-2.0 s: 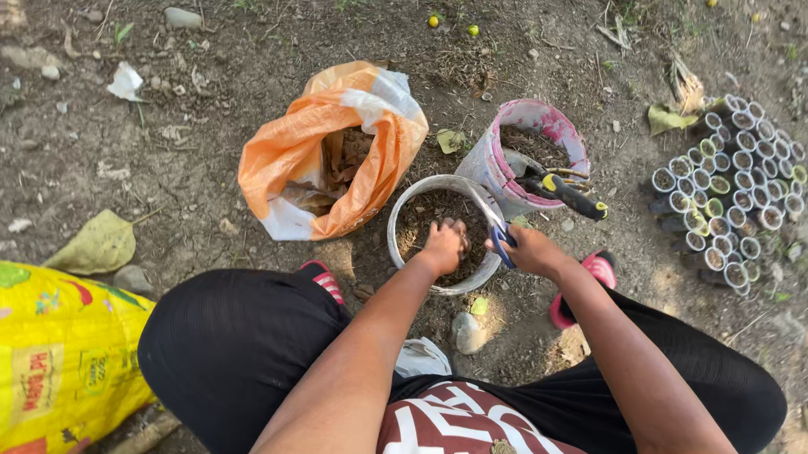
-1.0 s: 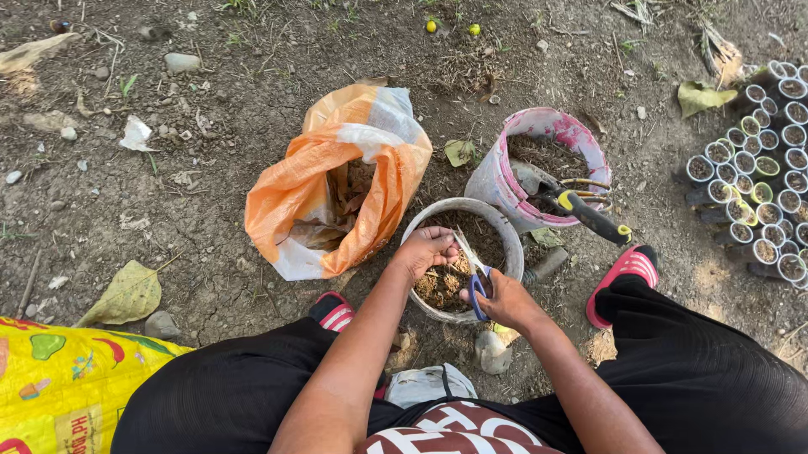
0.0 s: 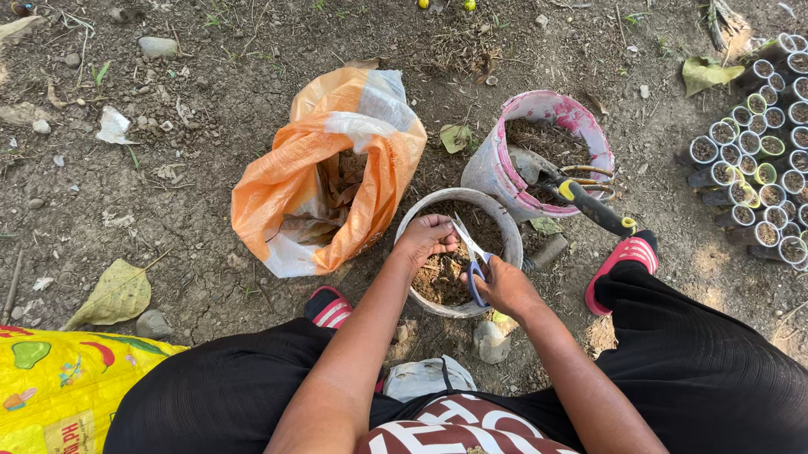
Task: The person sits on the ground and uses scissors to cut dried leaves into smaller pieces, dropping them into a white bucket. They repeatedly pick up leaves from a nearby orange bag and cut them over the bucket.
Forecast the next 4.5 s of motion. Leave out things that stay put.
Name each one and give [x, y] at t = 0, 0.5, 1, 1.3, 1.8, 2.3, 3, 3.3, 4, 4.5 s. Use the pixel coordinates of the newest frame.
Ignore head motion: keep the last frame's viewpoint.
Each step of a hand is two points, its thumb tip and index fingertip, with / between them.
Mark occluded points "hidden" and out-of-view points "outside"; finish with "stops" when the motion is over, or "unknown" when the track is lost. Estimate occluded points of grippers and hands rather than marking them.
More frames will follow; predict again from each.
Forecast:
blue-handled scissors: [475, 256] [494, 235] [471, 231] [461, 233] [460, 231] [460, 228] [460, 227] [459, 226] [459, 222] [456, 247]
bunch of dried brown leaves: hidden hidden hidden hidden hidden hidden hidden [330, 184] [342, 189] [447, 206]
left hand: [452, 224]/[453, 223] [436, 225]/[417, 207] [440, 241]/[419, 219] [405, 202]/[406, 210] [355, 213]/[310, 193] [353, 184]/[332, 159] [372, 239]/[366, 225] [363, 202]/[356, 193] [316, 200]/[325, 186] [405, 206]/[428, 198]
right hand: [461, 277]/[486, 274] [488, 256]/[507, 246] [472, 247]/[486, 235] [465, 249]/[478, 235] [464, 248]/[477, 234] [463, 246]/[477, 232] [462, 245]/[476, 232] [462, 244]/[475, 231] [463, 241]/[476, 228] [474, 247]/[473, 250]

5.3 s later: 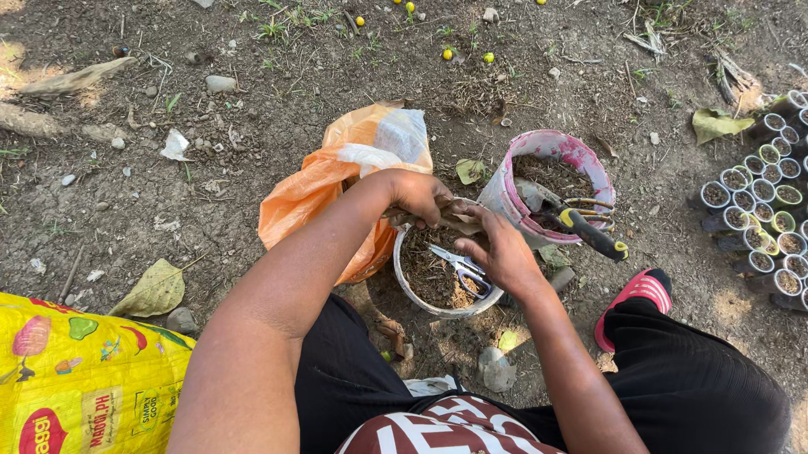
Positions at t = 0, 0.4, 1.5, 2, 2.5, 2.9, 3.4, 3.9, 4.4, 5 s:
bunch of dried brown leaves: [452, 214] [465, 224] [468, 227] [457, 235] [453, 211] [448, 207] [452, 210] [449, 201] [448, 198] [407, 182]
left hand: [430, 224]/[443, 220] [478, 228]/[491, 215] [472, 240]/[476, 229] [466, 246]/[474, 239] [461, 201]/[462, 203] [462, 194]/[462, 193] [472, 210]/[464, 196] [456, 200]/[459, 195] [456, 202]/[456, 194] [399, 154]/[403, 156]
right hand: [459, 244]/[474, 209] [489, 216]/[497, 193] [499, 218]/[481, 204] [485, 221]/[480, 220] [472, 222]/[483, 209] [447, 238]/[456, 229] [458, 228]/[457, 227] [442, 243]/[448, 232] [443, 240]/[448, 234] [450, 258]/[459, 263]

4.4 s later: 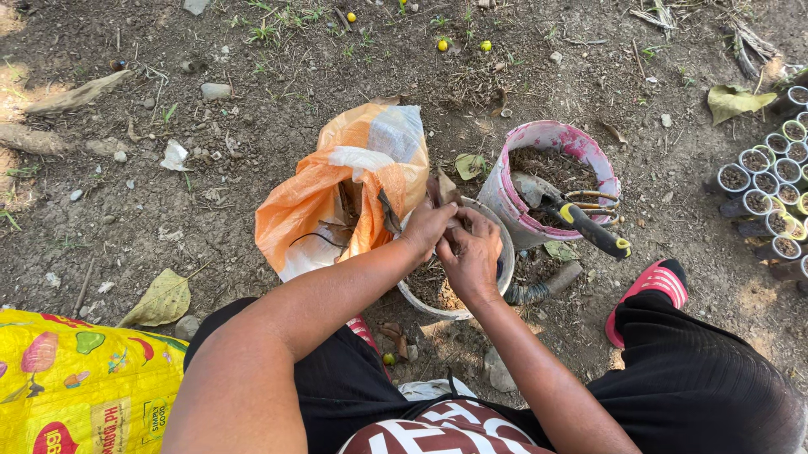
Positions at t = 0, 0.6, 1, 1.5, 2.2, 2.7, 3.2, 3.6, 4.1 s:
bunch of dried brown leaves: [443, 202] [403, 188] [442, 203] [445, 205] [436, 176] [416, 157] [407, 188] [394, 193] [415, 193]
left hand: [452, 205]/[452, 197] [393, 160]/[398, 161] [433, 183]/[439, 174] [436, 177]/[442, 178] [444, 162]/[444, 160] [424, 142]/[422, 136] [420, 170]/[417, 186] [415, 178]/[423, 182] [433, 191]/[431, 194]
right hand: [439, 244]/[444, 238] [446, 262]/[455, 267] [471, 240]/[478, 243] [462, 238]/[468, 242] [450, 227]/[460, 234] [385, 219]/[402, 194] [444, 191]/[451, 194] [390, 230]/[393, 217] [452, 266]/[461, 258]

